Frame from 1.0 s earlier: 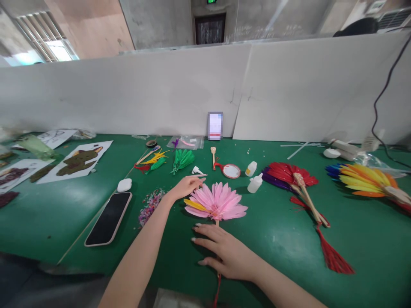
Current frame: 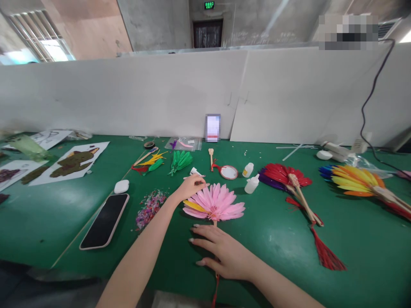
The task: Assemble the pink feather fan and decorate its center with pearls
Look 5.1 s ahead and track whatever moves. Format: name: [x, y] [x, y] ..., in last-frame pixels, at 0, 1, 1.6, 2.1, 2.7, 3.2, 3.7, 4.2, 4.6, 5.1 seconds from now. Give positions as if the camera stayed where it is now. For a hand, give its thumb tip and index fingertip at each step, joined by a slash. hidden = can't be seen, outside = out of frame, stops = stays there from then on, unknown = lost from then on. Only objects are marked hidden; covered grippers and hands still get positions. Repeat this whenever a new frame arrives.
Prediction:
bunch of yellow feathers: [152, 160] [152, 160] [152, 160] [152, 160] [157, 158] [161, 164] [156, 137] [246, 203] [276, 241] [273, 225]
left hand: [207, 184]/[206, 188] [192, 175]/[192, 184] [155, 170]/[155, 165] [153, 175]/[151, 172] [159, 159]/[159, 156] [164, 165]/[163, 163] [161, 139]/[161, 139] [251, 210]/[248, 199] [279, 228]/[274, 224] [268, 215]/[262, 208]
right hand: [201, 267]/[190, 243] [205, 259]/[194, 239] [222, 224]/[219, 204] [225, 221]/[223, 205] [223, 217]/[221, 203] [221, 220]/[219, 204] [232, 212]/[232, 197] [241, 228]/[231, 206] [267, 247]/[260, 245] [292, 228]/[285, 222]

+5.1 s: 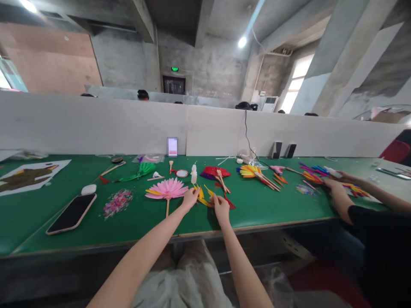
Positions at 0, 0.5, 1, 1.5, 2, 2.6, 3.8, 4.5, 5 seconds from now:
bunch of yellow feathers: [204, 196] [205, 200] [206, 201] [203, 202] [203, 202] [204, 200] [199, 207] stops
left hand: [202, 192]/[200, 191] [199, 198]/[200, 192] [202, 197]/[202, 199] [187, 192]/[189, 193] [193, 213]/[190, 214] [192, 213]/[187, 214] [157, 207]/[154, 200] [157, 208]/[156, 202] [161, 201]/[159, 188]
right hand: [213, 196]/[212, 195] [216, 194]/[215, 194] [214, 195]/[212, 194] [219, 194]/[217, 192] [224, 195]/[223, 193] [208, 202]/[211, 200] [181, 181]/[187, 185] stops

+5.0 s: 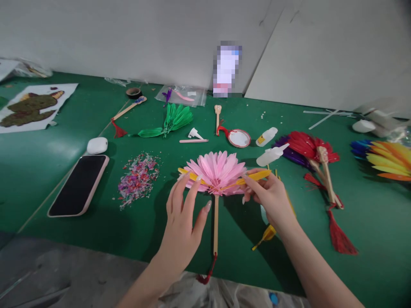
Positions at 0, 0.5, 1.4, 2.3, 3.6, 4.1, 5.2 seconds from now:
yellow feather: [254, 176] [254, 177] [245, 175] [240, 180] [241, 183] [240, 184] [243, 182]
left hand: [203, 205]/[201, 181] [234, 226]/[225, 190] [232, 222]/[229, 188] [232, 222]/[227, 188] [231, 221]/[227, 187] [230, 217]/[228, 187] [151, 177]/[197, 157]
right hand: [243, 174]/[249, 173] [242, 175]/[256, 171] [256, 169]/[256, 171] [249, 174]/[251, 181] [248, 175]/[251, 182] [246, 179]/[253, 182] [293, 174]/[288, 172]

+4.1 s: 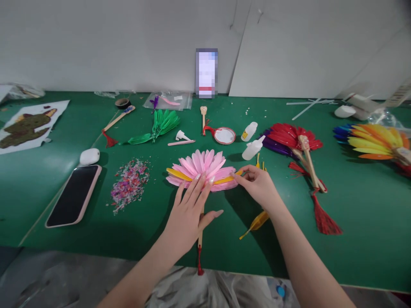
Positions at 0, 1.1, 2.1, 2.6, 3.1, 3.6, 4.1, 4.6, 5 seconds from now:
bunch of yellow feathers: [260, 218] [260, 218] [260, 218] [260, 218] [263, 190] [266, 189] [265, 186] [265, 183] [270, 188]
left hand: [217, 211]/[213, 183] [130, 179]/[175, 158] [157, 215]/[203, 200] [111, 229]/[164, 197] [156, 230]/[157, 215] [157, 235]/[161, 220] [182, 242]/[186, 226] [250, 205]/[258, 181] [237, 206]/[251, 188]
right hand: [229, 174]/[238, 176] [266, 164]/[264, 163] [183, 256]/[181, 207] [254, 191]/[254, 168] [252, 210]/[258, 195] [247, 208]/[263, 216] [258, 199]/[257, 207] [267, 206]/[264, 200] [293, 209]/[296, 198]

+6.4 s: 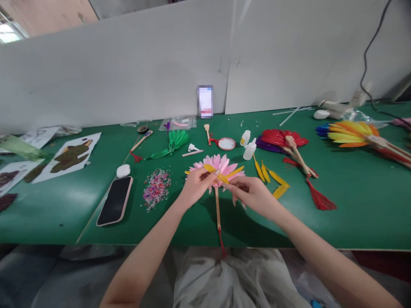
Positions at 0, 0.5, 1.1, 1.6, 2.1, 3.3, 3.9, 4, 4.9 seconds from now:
yellow feather: [216, 173] [201, 160] [214, 176] [216, 179] [215, 176] [193, 159] [197, 163] [199, 163] [197, 167]
left hand: [220, 172]/[219, 178] [200, 157]/[195, 164] [217, 171]/[215, 177] [220, 175]/[216, 181] [217, 173]/[209, 179] [191, 156]/[189, 164] [197, 160]/[193, 166] [198, 160]/[194, 167] [192, 162]/[191, 162]
right hand: [225, 185]/[225, 192] [220, 178]/[218, 176] [218, 196]/[219, 197] [218, 204]/[217, 202] [218, 201]/[219, 202] [226, 185]/[224, 187] [228, 183]/[224, 182] [228, 182]/[224, 182] [229, 178]/[223, 177]

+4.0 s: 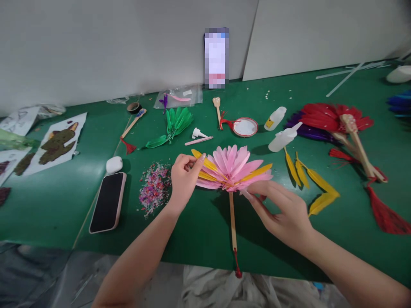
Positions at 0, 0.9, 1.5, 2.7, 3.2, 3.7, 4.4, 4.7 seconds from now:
yellow feather: [205, 161] [203, 164] [202, 167] [204, 166] [204, 166] [206, 169] stops
left hand: [205, 157]/[199, 166] [196, 156]/[195, 156] [195, 155]/[193, 160] [198, 155]/[195, 161] [199, 156]/[197, 162] [200, 157]/[198, 162] [203, 162]/[200, 166] [203, 162]/[200, 167]
right hand: [250, 195]/[245, 197] [252, 190]/[242, 188] [253, 187]/[245, 182] [229, 201]/[225, 175] unknown

